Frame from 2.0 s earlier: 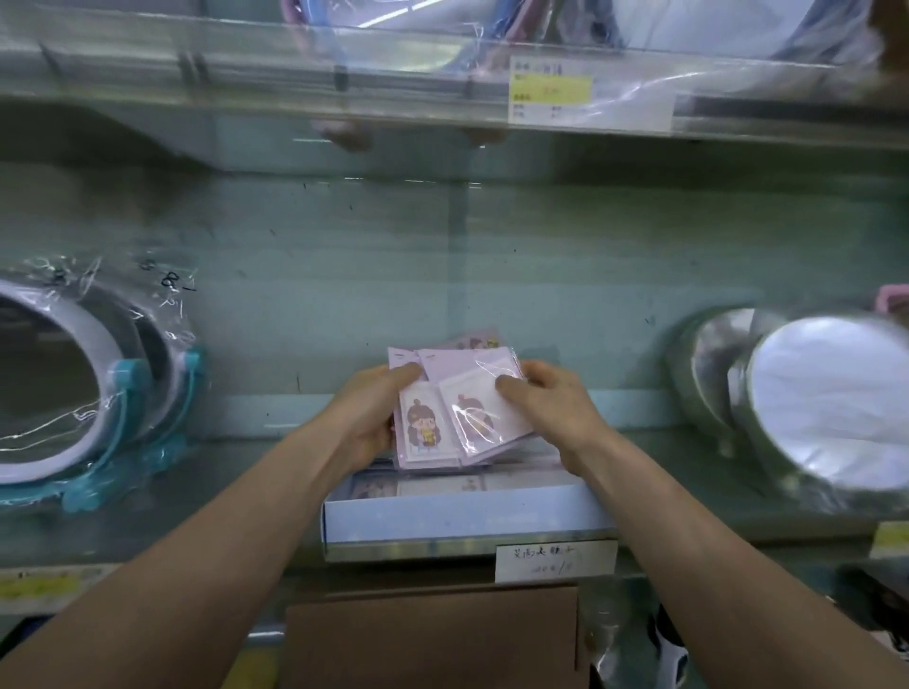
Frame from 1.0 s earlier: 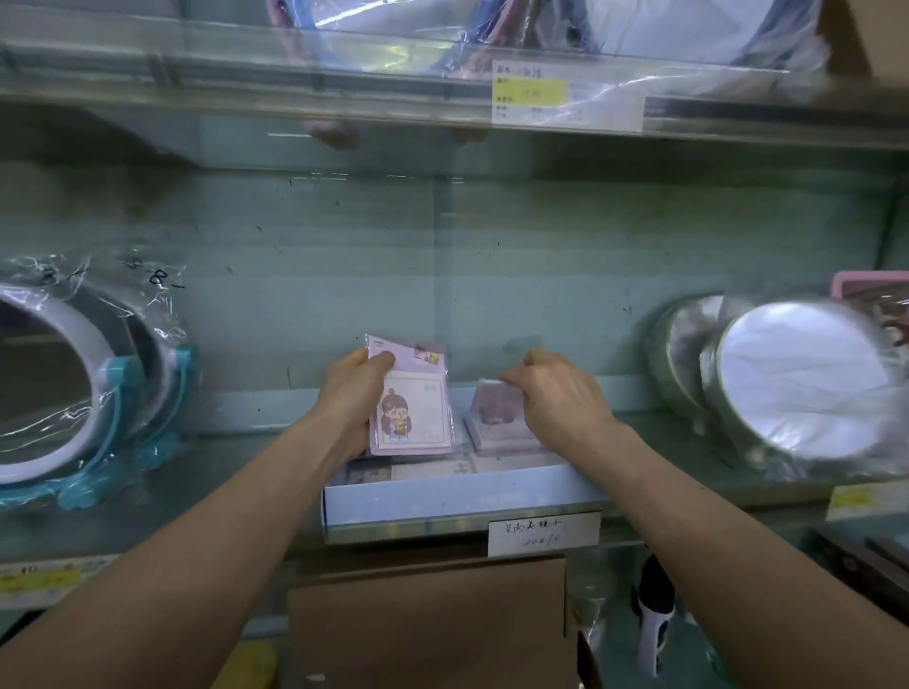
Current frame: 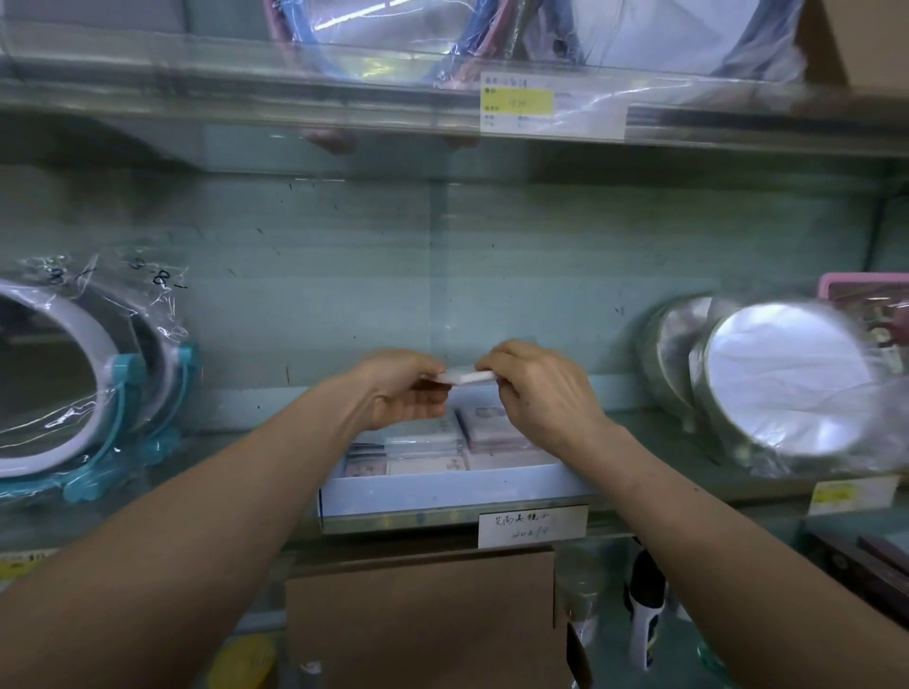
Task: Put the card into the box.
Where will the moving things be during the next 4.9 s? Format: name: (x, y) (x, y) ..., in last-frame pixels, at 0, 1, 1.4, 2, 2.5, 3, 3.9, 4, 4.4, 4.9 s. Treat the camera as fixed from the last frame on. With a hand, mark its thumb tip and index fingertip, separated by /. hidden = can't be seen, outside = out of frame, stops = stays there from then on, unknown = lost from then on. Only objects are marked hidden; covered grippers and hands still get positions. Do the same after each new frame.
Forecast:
pink cartoon girl card packet: (463, 376) (498, 424) (499, 423) (486, 422) hidden hidden hidden hidden hidden hidden
left hand: (444, 373)/(444, 374) (486, 426)/(475, 419) (483, 435)/(478, 421) (457, 403)/(455, 395) (306, 420)/(305, 405) outside unknown
right hand: (515, 382)/(485, 370) (528, 426)/(507, 408) (527, 421)/(505, 403) (523, 414)/(505, 408) (399, 427)/(404, 437) (47, 489)/(50, 497) unknown

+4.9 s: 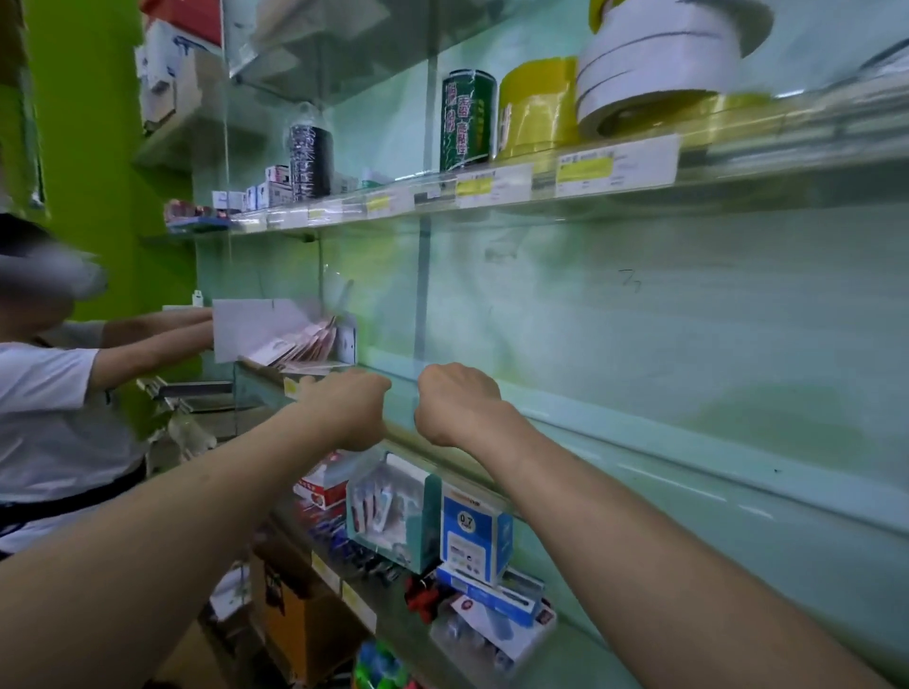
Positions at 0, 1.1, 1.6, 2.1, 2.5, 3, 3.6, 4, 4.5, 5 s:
pink and white card packet: hidden hidden (324, 361) (329, 363) (329, 353) (329, 341) (347, 347) (380, 358) (429, 425) outside
lilac cartoon card packet: hidden hidden (329, 385) (329, 385) (329, 385) (330, 377) (389, 365) (431, 392) (513, 495) hidden
left hand: (380, 417)/(390, 377) (288, 371)/(308, 356) (315, 361)/(321, 341) (320, 372)/(326, 358) (319, 344)/(329, 346) (310, 346)/(317, 347) (338, 335)/(332, 341) (368, 342)/(357, 350) (403, 387)/(400, 403) (458, 662)/outside
right hand: (434, 401)/(430, 399) (327, 357)/(316, 357) (336, 355)/(329, 353) (316, 368)/(334, 372) (306, 379)/(323, 367) (323, 367)/(314, 365) (369, 345)/(367, 353) (403, 366)/(409, 367) (467, 477)/(485, 464) unknown

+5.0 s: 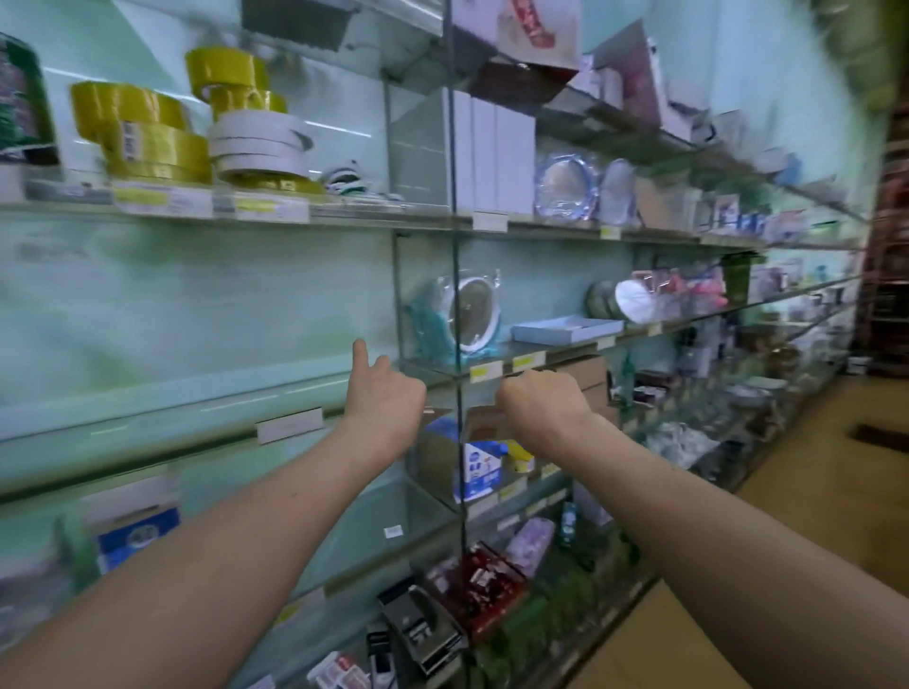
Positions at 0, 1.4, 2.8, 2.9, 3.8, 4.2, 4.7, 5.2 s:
pink and white card packet: (430, 412) (618, 369) (660, 324) (654, 314) (576, 300) (572, 311) (572, 316) (568, 320)
lilac cartoon card packet: (483, 422) (652, 370) (685, 324) (680, 313) (616, 294) (613, 296) (610, 294) (598, 296)
left hand: (392, 400)/(402, 403) (595, 364)/(598, 362) (643, 323)/(651, 325) (642, 314)/(646, 316) (570, 295)/(572, 298) (572, 305)/(567, 305) (571, 312)/(572, 307) (568, 302)/(564, 307)
right hand: (520, 398)/(506, 392) (681, 354)/(671, 359) (707, 316)/(693, 317) (699, 304)/(685, 305) (621, 292)/(611, 292) (604, 294)/(610, 298) (597, 295)/(588, 293) (586, 303)/(576, 293)

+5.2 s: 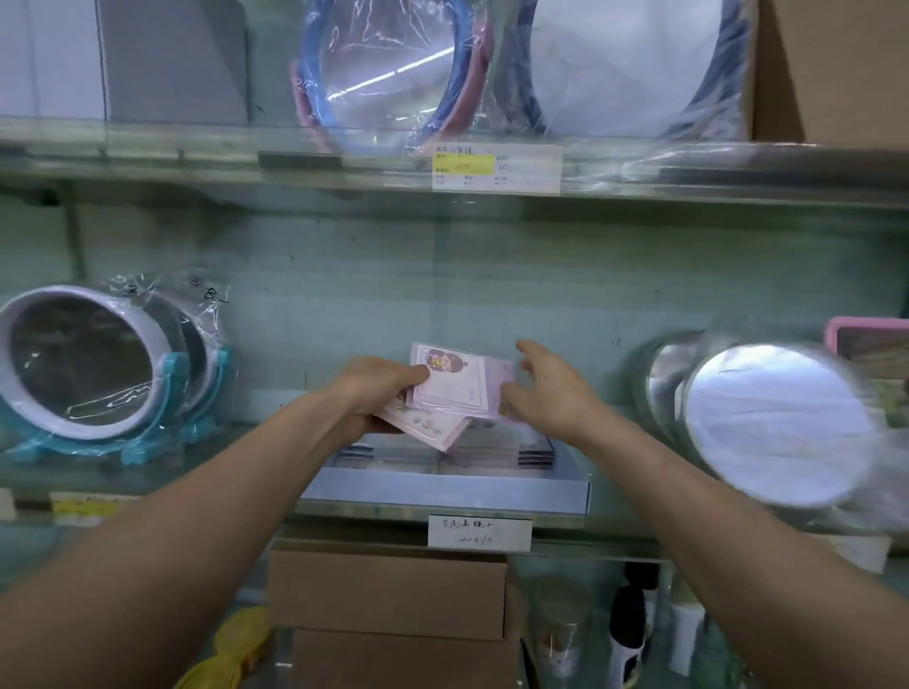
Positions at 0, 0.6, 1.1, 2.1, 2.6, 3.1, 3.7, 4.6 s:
pink and white card packet: (426, 423) (401, 395) (413, 406) (418, 397) (378, 451) (417, 463) stops
lilac cartoon card packet: (462, 382) (482, 429) (475, 429) (485, 431) stops
left hand: (428, 379)/(427, 388) (384, 382)/(394, 376) (387, 407)/(391, 380) (413, 398)/(415, 396) (348, 432)/(353, 413) (403, 469)/(398, 467) (414, 486)/(405, 462) (391, 445)/(379, 462)
right hand: (507, 392)/(515, 355) (524, 411)/(504, 420) (495, 426)/(497, 443) (450, 414)/(429, 398) (410, 446)/(395, 432) (432, 472)/(425, 463) (441, 474)/(420, 473) (493, 445)/(513, 466)

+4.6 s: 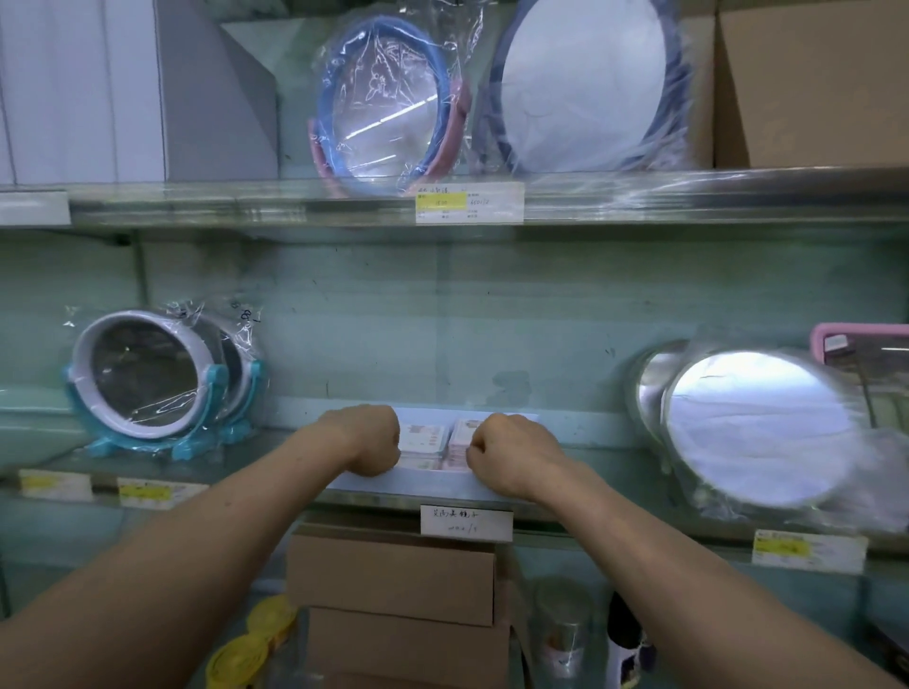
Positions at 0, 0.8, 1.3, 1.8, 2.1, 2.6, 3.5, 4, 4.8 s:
left hand: (392, 444)/(383, 459) (194, 476)/(199, 425) outside outside outside outside outside outside outside
right hand: (479, 443)/(492, 461) (269, 450)/(278, 457) outside outside outside outside outside outside outside

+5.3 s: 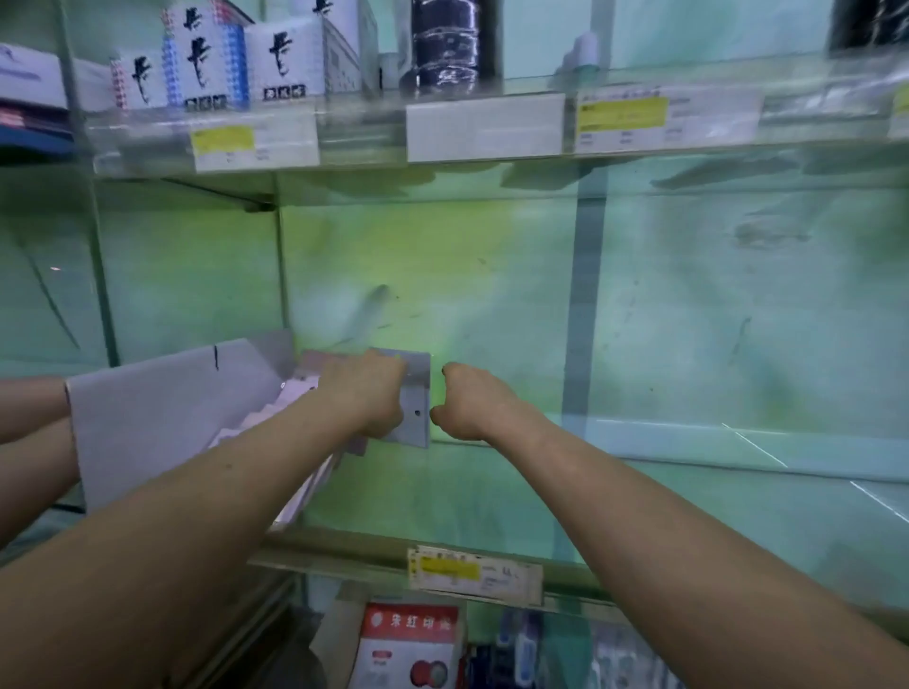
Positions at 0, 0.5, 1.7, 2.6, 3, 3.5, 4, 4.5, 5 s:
grey-blue card packet: (409, 416) (393, 423) (515, 409) outside hidden hidden hidden hidden hidden
grey card packet: (409, 369) (389, 370) (467, 419) outside hidden hidden hidden hidden hidden
left hand: (394, 401)/(399, 366) (369, 396)/(380, 368) (476, 407)/(453, 339) outside/(898, 522) unknown
right hand: (439, 405)/(449, 385) (395, 406)/(416, 374) (509, 401)/(504, 400) outside unknown

